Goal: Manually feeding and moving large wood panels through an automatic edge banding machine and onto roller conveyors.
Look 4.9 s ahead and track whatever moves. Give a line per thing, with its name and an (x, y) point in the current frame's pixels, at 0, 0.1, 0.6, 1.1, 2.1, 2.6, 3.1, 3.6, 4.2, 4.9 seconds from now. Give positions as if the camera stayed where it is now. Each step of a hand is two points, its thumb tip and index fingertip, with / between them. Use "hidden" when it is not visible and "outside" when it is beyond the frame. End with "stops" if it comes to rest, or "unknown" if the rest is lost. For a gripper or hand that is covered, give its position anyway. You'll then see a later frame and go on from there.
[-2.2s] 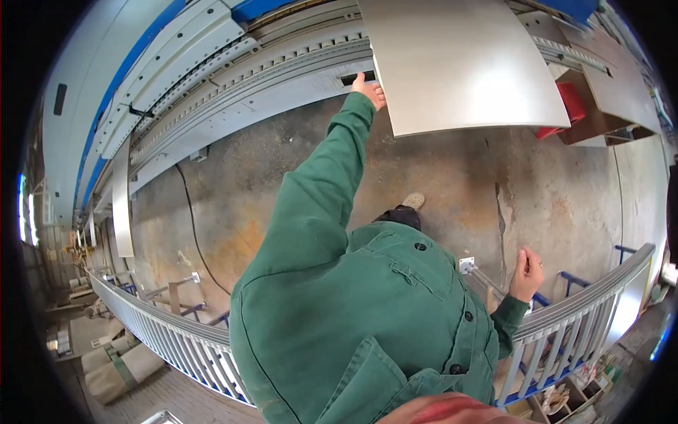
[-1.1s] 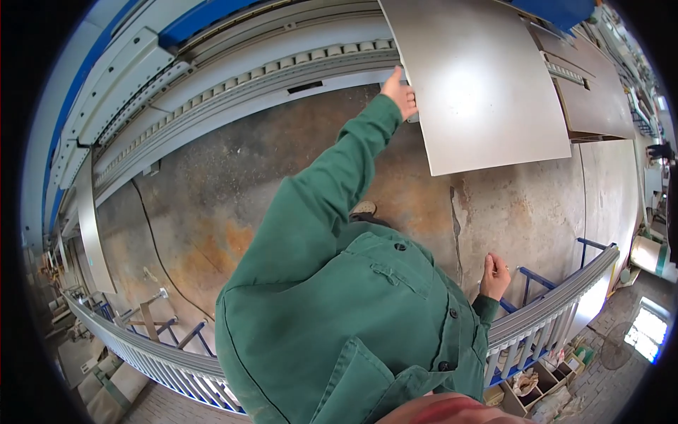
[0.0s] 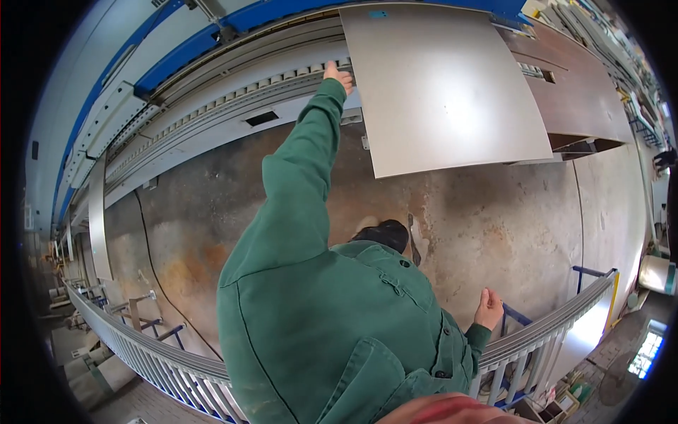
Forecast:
grey wood panel with notched corners: (445, 90) (449, 91) (470, 91) (478, 88) (491, 88) (527, 96) (572, 117) (598, 123) stops
left hand: (330, 59)/(352, 75) (338, 51)/(367, 63) (371, 65)/(397, 72) (431, 65)/(422, 73) (486, 98)/(461, 99) (537, 105)/(521, 104) (591, 130)/(582, 120) (601, 105)/(593, 93) (511, 18)/(496, 11) (496, 10)/(491, 12)
right hand: (487, 291)/(488, 291) (495, 284)/(496, 284) (537, 243)/(537, 242) (564, 244)/(563, 244) (578, 145)/(574, 144) (596, 155)/(592, 156) (617, 180)/(614, 180) (621, 186)/(618, 188) (622, 189)/(616, 195) (630, 184)/(629, 191)

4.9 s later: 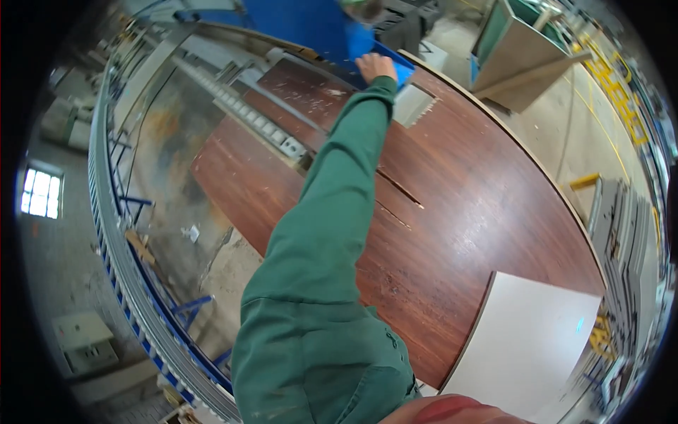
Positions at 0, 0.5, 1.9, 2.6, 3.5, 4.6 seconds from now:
grey wood panel with notched corners: (524, 350) (516, 354) (518, 351) (518, 351) (510, 357) (538, 356)
small metal scraper blade: (382, 64) (378, 63) outside outside (562, 358) (579, 350)
left hand: (388, 61)/(386, 63) (403, 66)/(383, 64) (499, 423)/(502, 422) outside/(509, 419) (461, 405)/(435, 418) (555, 366)/(555, 360)
right hand: outside outside outside outside (564, 351)/(562, 352) (582, 342)/(580, 346)

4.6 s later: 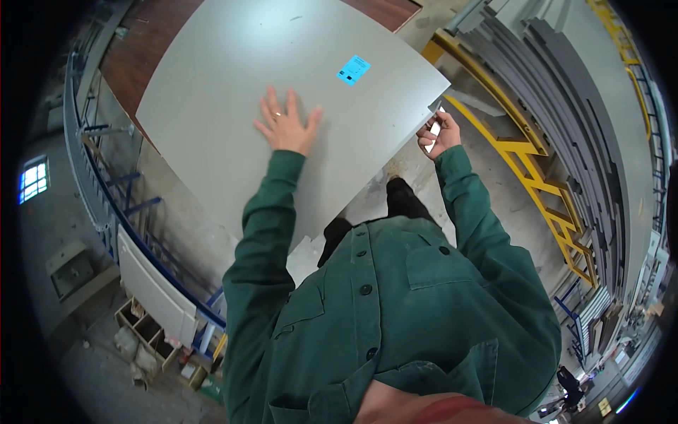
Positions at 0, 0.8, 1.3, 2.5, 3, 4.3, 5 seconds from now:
grey wood panel with notched corners: (286, 101) hidden hidden (305, 129) (251, 105) (283, 165) (289, 161)
small metal scraper blade: (434, 129) (450, 122) (445, 121) (460, 119) (330, 230) (345, 221) (349, 218)
right hand: (439, 114)/(436, 123) (456, 123)/(447, 122) (451, 123)/(445, 124) (460, 128)/(452, 128) (340, 228)/(324, 216) (351, 231)/(357, 227) (357, 230)/(359, 224)

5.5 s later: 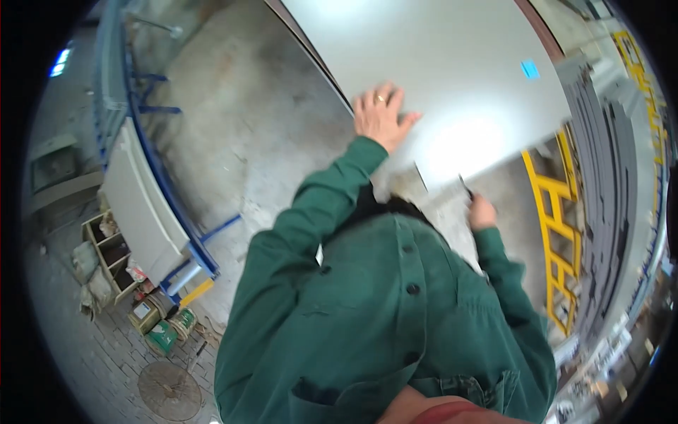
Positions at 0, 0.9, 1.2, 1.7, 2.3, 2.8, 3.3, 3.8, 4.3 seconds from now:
grey wood panel with notched corners: (445, 69) (365, 72) (281, 80) (139, 173) (151, 199) (142, 203) stops
long grey wood panel: outside outside outside outside outside outside outside outside (252, 30)
small metal scraper blade: (466, 188) hidden hidden hidden (125, 138) (104, 162) outside outside outside
left hand: (415, 110)/(401, 83) (249, 55)/(254, 68) (177, 131)/(189, 135) (164, 264)/(173, 262) (169, 262)/(179, 262) (117, 197)/(117, 198) (170, 9)/(180, 8) (210, 27)/(209, 26) (177, 144)/(190, 138)
right hand: (476, 206)/(475, 199) (544, 150)/(547, 160) (522, 63)/(530, 68) (130, 46)/(133, 43) (125, 141)/(128, 140) (104, 165)/(105, 164) outside outside outside

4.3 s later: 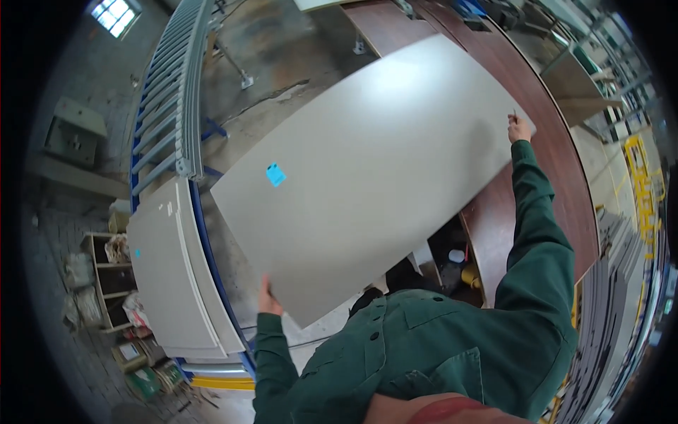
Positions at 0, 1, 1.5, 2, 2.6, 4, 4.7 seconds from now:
long grey wood panel: (371, 170) (279, 206) (192, 270) (177, 275) (178, 276) (155, 290) (155, 290)
wide grey wood panel: (323, 3) (323, 3) (323, 3) (323, 3) (323, 3) (397, 42) (421, 80)
small metal scraper blade: (515, 116) (430, 20) (195, 80) (156, 161) hidden hidden hidden
left hand: (264, 276)/(278, 272) (226, 354)/(239, 354) (229, 396)/(241, 396) (219, 389)/(229, 384) (198, 364)/(201, 371) (298, 76)/(300, 84) (296, 132)/(295, 137)
right hand: (512, 118)/(509, 115) (429, 26)/(431, 25) (201, 81)/(205, 79) (155, 164)/(160, 162) (134, 207)/(136, 206) (508, 66)/(509, 67) (541, 127)/(541, 126)

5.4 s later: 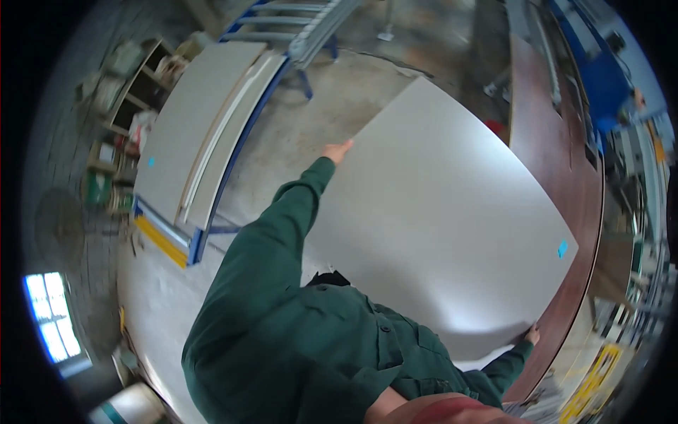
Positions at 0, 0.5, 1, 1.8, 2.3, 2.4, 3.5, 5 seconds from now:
wide grey wood panel: (440, 223) (406, 182) (266, 109) (200, 119) (188, 106) (191, 110) (191, 110) hidden
small metal scraper blade: hidden hidden hidden hidden (224, 52) (214, 63) (527, 161) (610, 127)
left hand: (352, 142)/(344, 148) (276, 153)/(276, 162) (162, 185)/(171, 192) (172, 226)/(171, 231) (159, 205)/(149, 212) (171, 192)/(161, 194) (416, 123)/(420, 120) unknown
right hand: (534, 321)/(535, 327) (548, 266)/(549, 268) (435, 46)/(441, 49) (248, 49)/(257, 49) (235, 62)/(237, 64) (226, 79)/(230, 80) (524, 175)/(527, 172) (566, 131)/(567, 130)

